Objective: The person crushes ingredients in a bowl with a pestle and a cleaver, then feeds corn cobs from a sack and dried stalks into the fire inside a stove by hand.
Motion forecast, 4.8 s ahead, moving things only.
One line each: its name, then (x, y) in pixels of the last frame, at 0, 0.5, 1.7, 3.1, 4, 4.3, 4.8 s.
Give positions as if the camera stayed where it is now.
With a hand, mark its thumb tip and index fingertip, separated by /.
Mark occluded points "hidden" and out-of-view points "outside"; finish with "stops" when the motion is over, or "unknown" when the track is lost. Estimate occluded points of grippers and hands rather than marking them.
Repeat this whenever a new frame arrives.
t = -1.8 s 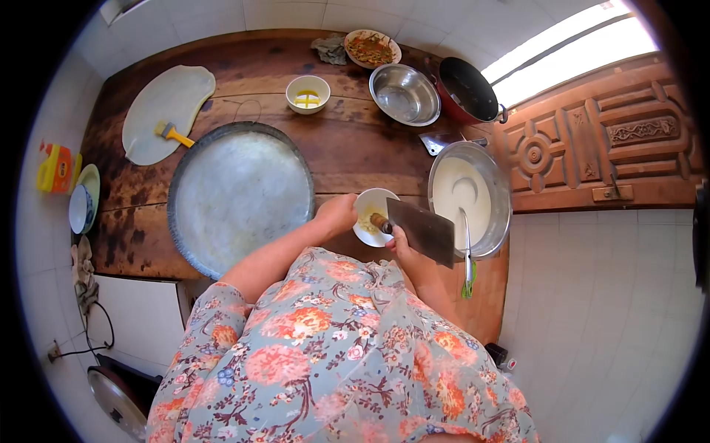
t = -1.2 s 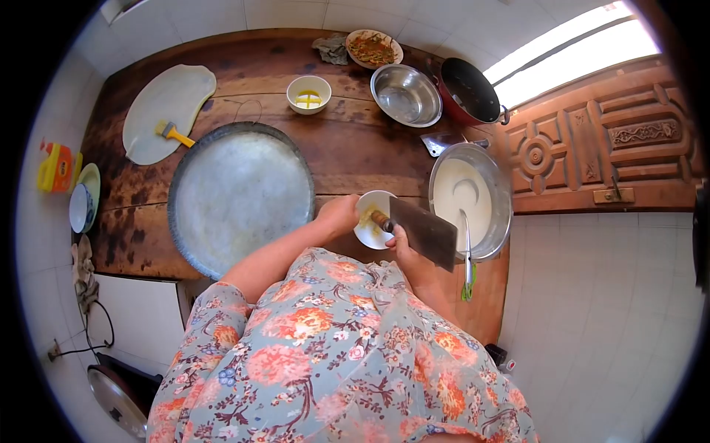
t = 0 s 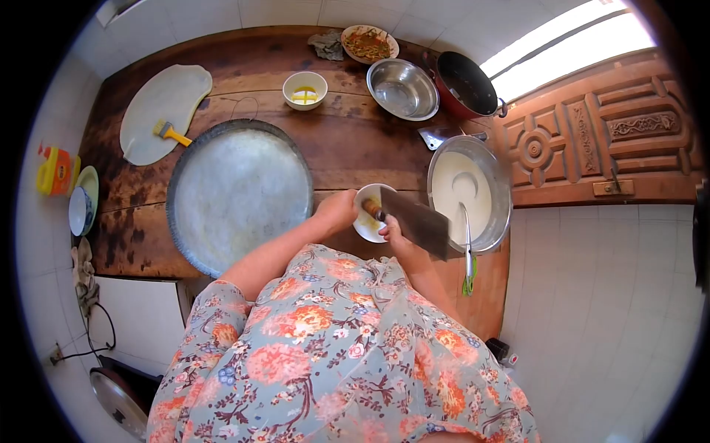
cleaver with wooden handle: (409, 221) (414, 223) (423, 216) (394, 208) (400, 210) (393, 220) (407, 216)
white bowl of crushed garlic: (376, 213) (375, 213) (377, 211) (358, 217) stops
left hand: (354, 203)/(357, 200) (353, 203)/(355, 199) (358, 207)/(357, 206) (348, 278)/(350, 265) (346, 256)/(332, 244) (357, 242)/(352, 230) (356, 242)/(354, 228)
right hand: (389, 219)/(386, 216) (394, 221)/(389, 218) (400, 215)/(394, 224) (359, 207)/(354, 207) (384, 217)/(383, 219) (380, 233)/(378, 231) (389, 224)/(391, 230)

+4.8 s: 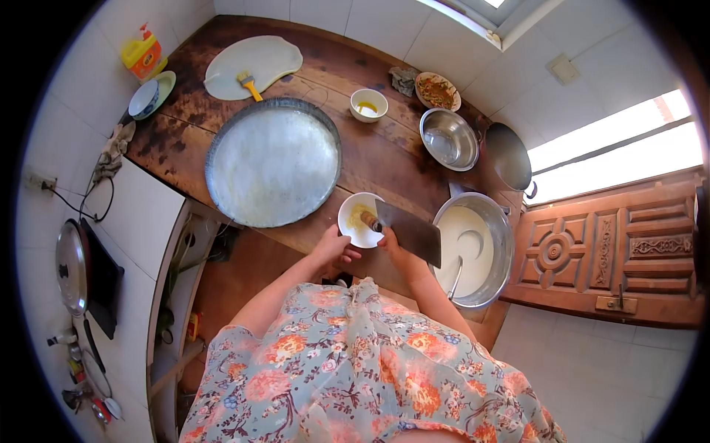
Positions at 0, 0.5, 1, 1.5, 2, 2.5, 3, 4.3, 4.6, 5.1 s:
cleaver with wooden handle: (403, 230) (428, 234) (442, 245) (450, 256) (449, 256) (460, 254) (480, 253) (439, 411) (441, 413) (430, 307)
left hand: (351, 239)/(355, 229) (352, 239)/(353, 233) (332, 252)/(335, 247) (338, 263)/(342, 260) (328, 263)/(334, 261) (323, 249)/(330, 248) (356, 183)/(362, 181) (465, 215)/(463, 219) (469, 234)/(464, 236) (415, 141)/(411, 150)
right hand: (385, 229)/(385, 238) (409, 231)/(402, 231) (430, 244)/(423, 240) (438, 252)/(431, 248) (440, 253)/(433, 247) (457, 251)/(451, 243) (489, 254)/(479, 246) (446, 414)/(443, 401) (448, 413)/(444, 399) (424, 290)/(414, 283)

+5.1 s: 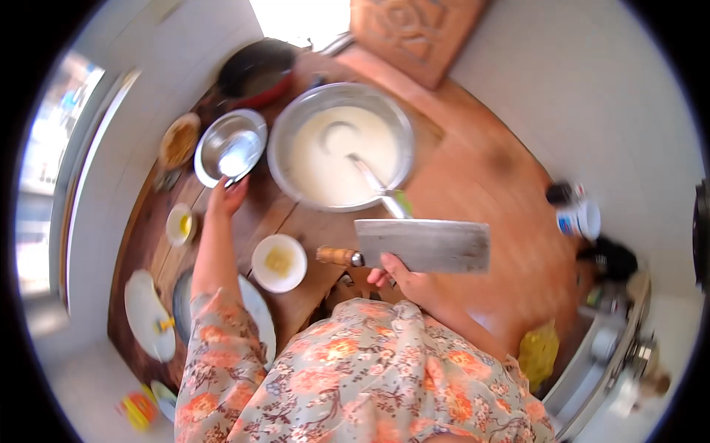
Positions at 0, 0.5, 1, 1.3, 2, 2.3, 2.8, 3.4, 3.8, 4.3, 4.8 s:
cleaver with wooden handle: (409, 247) (351, 241) (331, 223) (329, 220) (334, 213) (336, 216) (288, 213) (248, 198) (244, 201) (251, 188) hidden
white bowl of crushed garlic: (278, 262) (278, 262) (291, 270) (291, 268) (291, 256) (292, 258) (275, 271) (257, 251) (257, 252) (268, 247) hidden
left hand: (227, 174)/(239, 177) (266, 294)/(259, 285) (299, 294)/(292, 277) (301, 290)/(292, 275) (300, 281)/(294, 268) (302, 283)/(296, 267) (291, 291)/(284, 277) (283, 266)/(272, 255) (284, 270)/(274, 257) (288, 277)/(284, 263) (429, 289)/(428, 282)
right hand: (385, 254)/(374, 259) (334, 259)/(329, 267) (317, 241)/(318, 245) (320, 238)/(324, 239) (347, 253)/(344, 247) (356, 216)/(354, 228) (305, 208)/(304, 218) (263, 183)/(262, 189) (263, 181)/(267, 187) (294, 254)/(295, 254) (440, 316)/(441, 312)

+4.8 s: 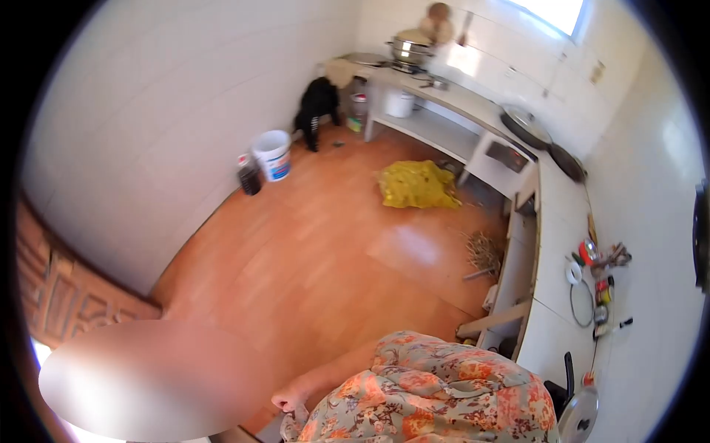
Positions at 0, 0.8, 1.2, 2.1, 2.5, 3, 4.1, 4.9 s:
left hand: (282, 403)/(282, 397) (331, 272)/(329, 272) (424, 175)/(423, 175) (488, 123)/(489, 123) (495, 125)/(497, 125) stops
right hand: (290, 412)/(289, 409) (423, 238)/(421, 241) (486, 221)/(483, 223) (514, 172)/(513, 173) (513, 166)/(512, 166) (508, 160)/(512, 162) (517, 160)/(521, 160) (513, 154)/(515, 152)

